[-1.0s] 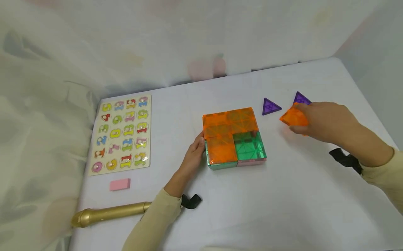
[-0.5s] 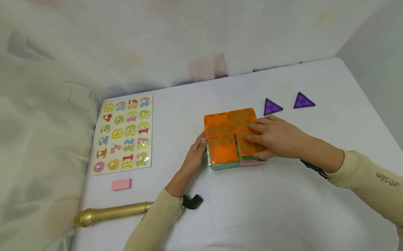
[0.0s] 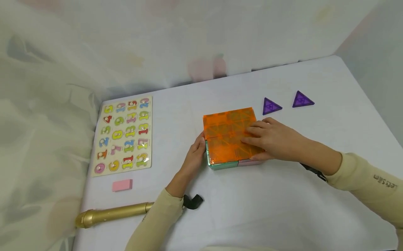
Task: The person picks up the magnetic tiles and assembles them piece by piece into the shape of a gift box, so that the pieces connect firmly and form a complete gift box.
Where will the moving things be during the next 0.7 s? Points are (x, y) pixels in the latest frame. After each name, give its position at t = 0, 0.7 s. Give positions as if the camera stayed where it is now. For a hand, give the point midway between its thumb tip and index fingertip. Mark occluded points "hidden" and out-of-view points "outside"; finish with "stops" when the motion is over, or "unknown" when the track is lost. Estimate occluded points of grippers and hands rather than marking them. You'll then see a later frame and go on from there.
right hand: (244, 150) (265, 105)

